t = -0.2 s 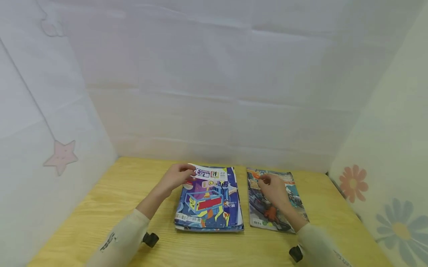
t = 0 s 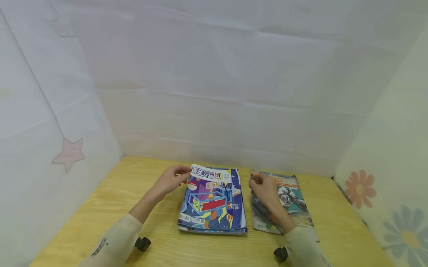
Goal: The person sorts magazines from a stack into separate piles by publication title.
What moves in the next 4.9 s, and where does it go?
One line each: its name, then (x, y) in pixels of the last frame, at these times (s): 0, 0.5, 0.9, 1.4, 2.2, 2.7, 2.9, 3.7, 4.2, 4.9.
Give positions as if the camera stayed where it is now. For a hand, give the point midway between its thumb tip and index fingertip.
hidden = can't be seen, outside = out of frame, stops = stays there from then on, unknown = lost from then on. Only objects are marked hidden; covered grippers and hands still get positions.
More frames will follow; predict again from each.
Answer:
purple illustrated magazine: (209, 196) (209, 196) (209, 195) (208, 193) (210, 193) (210, 190) (211, 187) (191, 177) (172, 174) (152, 182)
left hand: (184, 173) (181, 186) (182, 188) (183, 186) (184, 182) (187, 177) (188, 174) (162, 165) (143, 163) (128, 175)
right hand: (245, 181) (233, 194) (233, 194) (229, 198) (227, 195) (225, 194) (226, 188) (211, 179) (192, 176) (169, 179)

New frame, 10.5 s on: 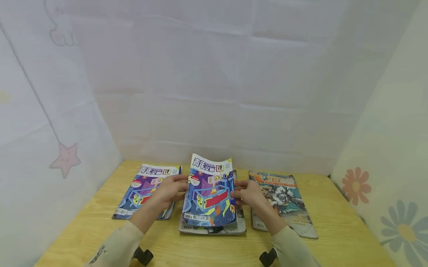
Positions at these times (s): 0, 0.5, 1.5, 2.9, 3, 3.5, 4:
purple illustrated magazine: (211, 190) (194, 185) (158, 182) (150, 190) stops
left hand: (183, 181) (167, 174) (133, 174) (131, 173) (137, 172) (163, 177) (173, 186)
right hand: (227, 188) (210, 185) (173, 182) (171, 185) (174, 184) (200, 185) (225, 192)

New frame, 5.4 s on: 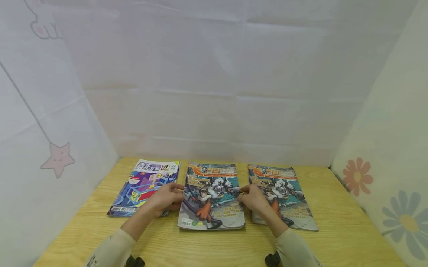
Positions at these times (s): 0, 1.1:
left hand: (179, 192) (182, 183)

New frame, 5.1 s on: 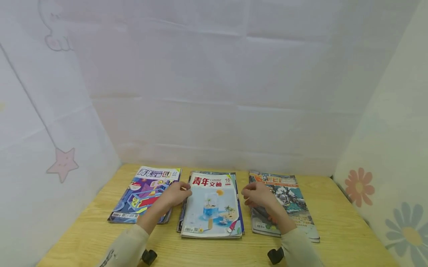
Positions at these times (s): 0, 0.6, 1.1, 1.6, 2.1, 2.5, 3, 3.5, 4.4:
white magazine with red title and popsicle picture: (211, 202) (211, 202) (213, 202) (215, 197) (213, 189) (197, 184) (169, 182) (151, 190) (147, 193)
left hand: (185, 190) (183, 196) (188, 193) (189, 191) (185, 182) (168, 178) (143, 175) (127, 183) (129, 172)
right hand: (237, 191) (232, 203) (232, 206) (233, 204) (233, 192) (218, 185) (189, 184) (169, 189) (178, 187)

